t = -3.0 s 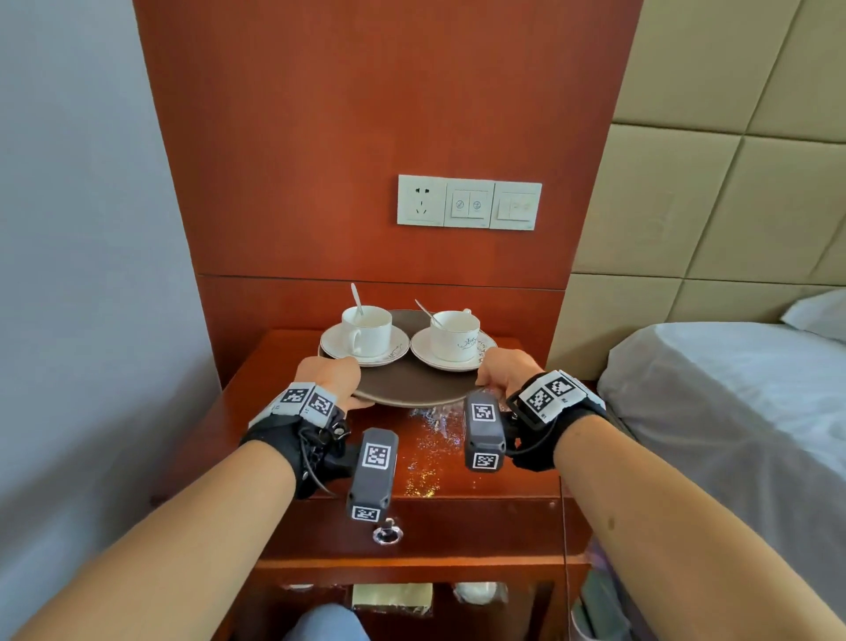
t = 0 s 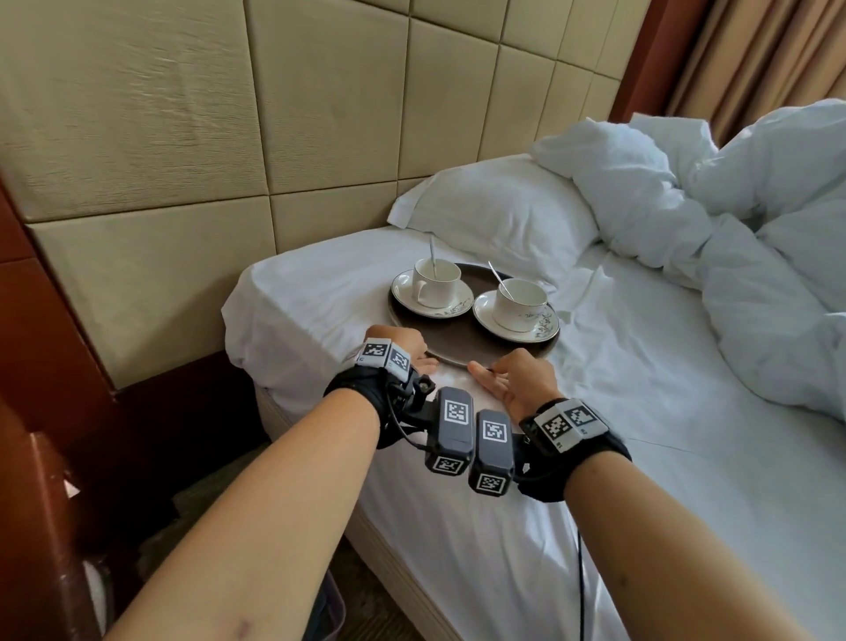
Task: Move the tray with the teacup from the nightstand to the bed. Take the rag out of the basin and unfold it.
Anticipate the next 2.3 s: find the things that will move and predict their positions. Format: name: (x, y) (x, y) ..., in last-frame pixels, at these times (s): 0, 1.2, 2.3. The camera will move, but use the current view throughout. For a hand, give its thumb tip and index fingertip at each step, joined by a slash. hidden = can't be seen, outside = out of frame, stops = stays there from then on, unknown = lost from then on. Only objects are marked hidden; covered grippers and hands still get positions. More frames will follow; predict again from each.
round brown tray with white teacups: (473, 313) (444, 343) (444, 343)
left hand: (418, 328)/(428, 340) outside (128, 545)/(144, 533)
right hand: (494, 371)/(494, 361) (126, 439)/(107, 457) (302, 524)/(313, 525)

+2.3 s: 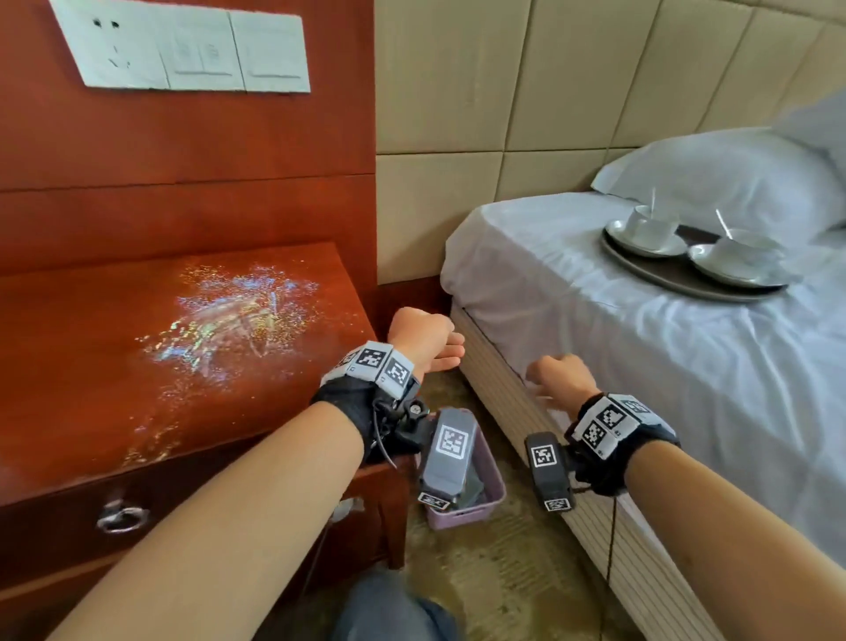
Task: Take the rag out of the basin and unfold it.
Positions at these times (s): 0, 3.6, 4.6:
grey-blue rag: (472, 488) (260, 222) outside
left hand: (448, 328)/(452, 328) (233, 188)/(251, 207) outside
right hand: (528, 371)/(528, 381) (314, 188)/(296, 220) (50, 102)/(14, 148)

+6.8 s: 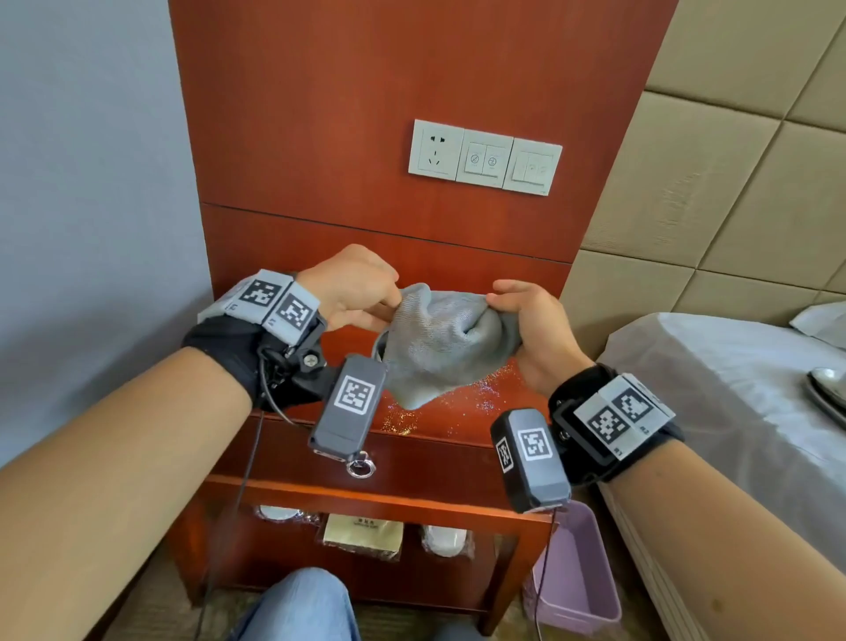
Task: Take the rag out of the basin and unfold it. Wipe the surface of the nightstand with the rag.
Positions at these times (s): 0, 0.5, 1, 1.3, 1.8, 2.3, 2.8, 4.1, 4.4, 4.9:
grey-blue rag: (443, 344) (422, 389) (407, 420) (409, 412) (476, 422) (473, 405) (466, 378) (466, 350) (464, 333) (473, 338)
left hand: (397, 308)/(411, 282) (359, 307)/(348, 320) (390, 393)/(397, 366) (395, 384)/(396, 358) (475, 397)/(473, 371) (468, 389)/(464, 360) (463, 362)/(457, 335) (388, 297)/(387, 291) (459, 313)/(450, 293) (479, 344)/(468, 312)
right hand: (486, 304)/(487, 293) (509, 313)/(504, 311) (398, 391)/(397, 366) (404, 382)/(403, 356) (484, 396)/(480, 368) (472, 382)/(472, 366) (463, 356)/(464, 343) (453, 326)/(483, 314) (453, 315)/(472, 310) (461, 310)/(467, 304)

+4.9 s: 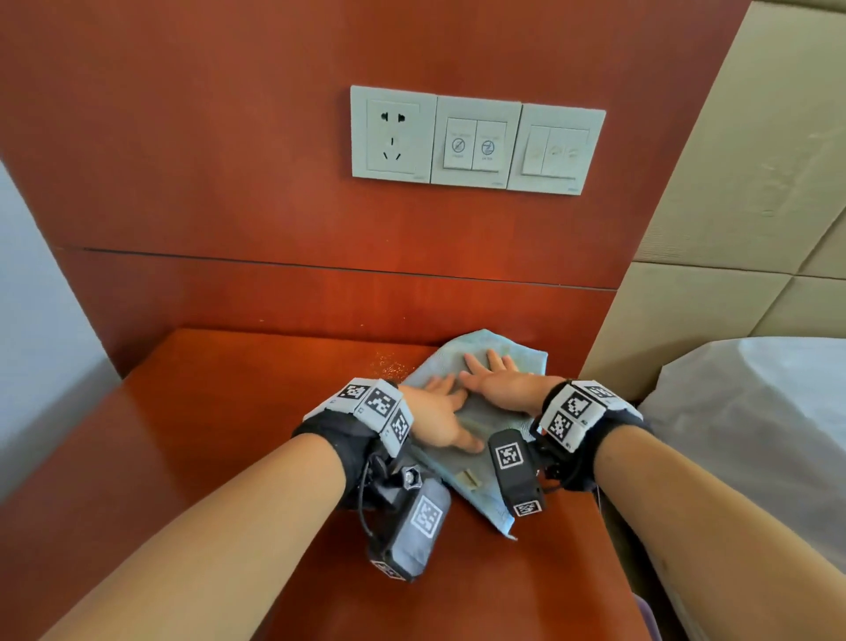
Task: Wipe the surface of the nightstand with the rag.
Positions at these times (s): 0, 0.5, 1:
grey-blue rag: (476, 420) (325, 410) (214, 398)
left hand: (485, 446)/(466, 378) (324, 431)/(319, 376) (205, 412)/(206, 365)
right hand: (456, 376)/(465, 357) (308, 370)/(323, 351) (191, 361)/(218, 338)

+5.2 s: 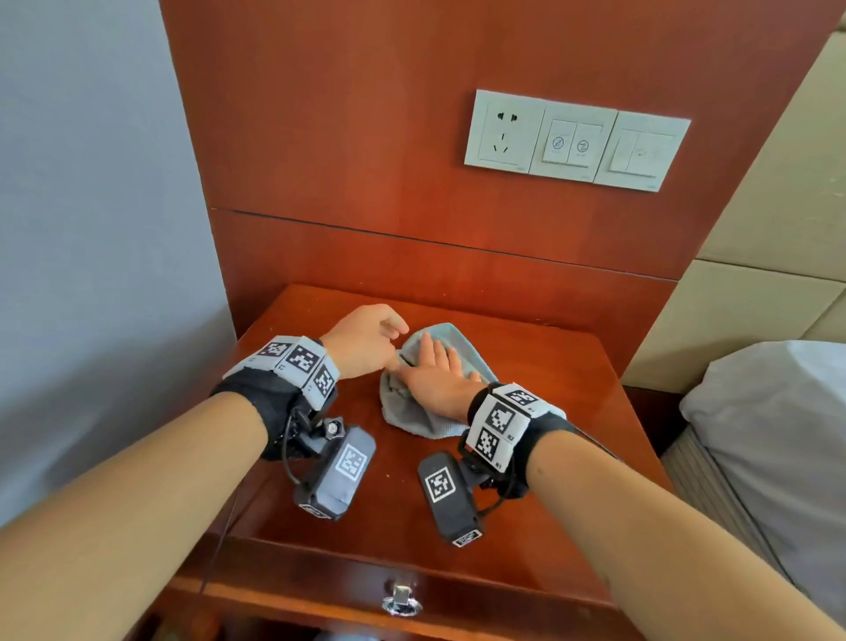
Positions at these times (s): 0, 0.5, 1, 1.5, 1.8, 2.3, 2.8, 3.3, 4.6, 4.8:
grey-blue rag: (434, 381) (537, 440) (628, 546) (621, 540) (546, 517) (317, 475) (413, 492) (649, 545) (286, 479) (281, 477)
left hand: (396, 367)/(405, 334) (527, 481)/(529, 444) (632, 608)/(613, 519) (620, 630)/(623, 506) (545, 619)/(565, 488) (293, 559)/(333, 423) (404, 563)/(427, 448) (681, 623)/(648, 492) (186, 446)/(277, 419) (239, 440)/(234, 426)
right hand: (399, 364)/(423, 337) (510, 458)/(522, 392) (599, 570)/(600, 472) outside/(605, 468) (544, 616)/(536, 445) (310, 590)/(327, 410) (387, 495)/(408, 433) (643, 556)/(643, 483) (300, 441)/(310, 446) (283, 461)/(274, 426)

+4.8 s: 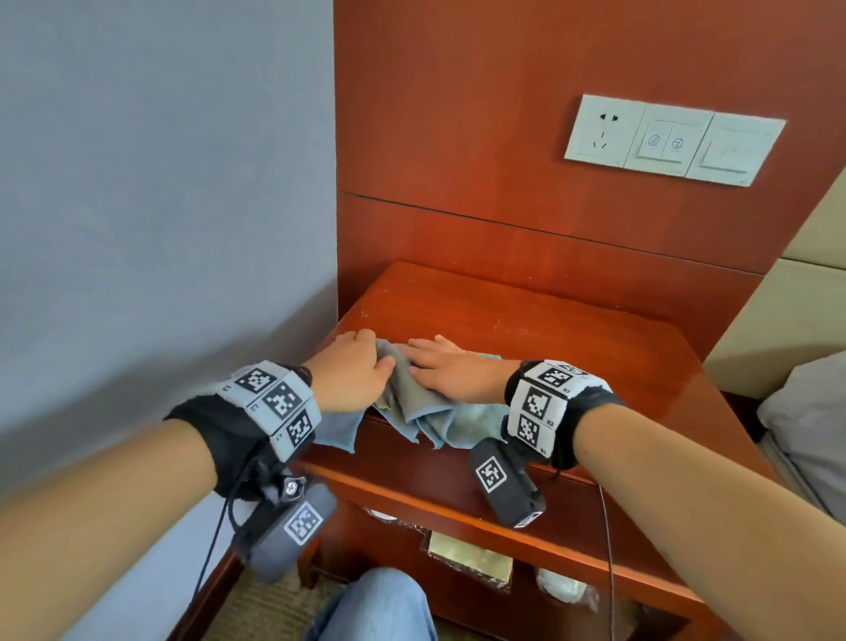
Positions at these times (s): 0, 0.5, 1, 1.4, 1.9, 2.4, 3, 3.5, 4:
grey-blue rag: (407, 394) (402, 373) (416, 317) (428, 297) (444, 296) (529, 315) (620, 336) (638, 342) (620, 351)
left hand: (383, 357)/(371, 351) (395, 344)/(367, 320) (415, 295)/(390, 279) (426, 275)/(405, 261) (435, 280)/(417, 269) (519, 293)/(496, 286) (608, 311)/(590, 314) (626, 320)/(607, 314) (623, 335)/(600, 319)
right hand: (413, 379)/(400, 357) (400, 357)/(396, 341) (420, 309)/(420, 294) (432, 286)/(433, 272) (443, 283)/(446, 277) (527, 301)/(523, 301) (618, 323)/(612, 314) (636, 329)/(631, 321) (625, 346)/(636, 332)

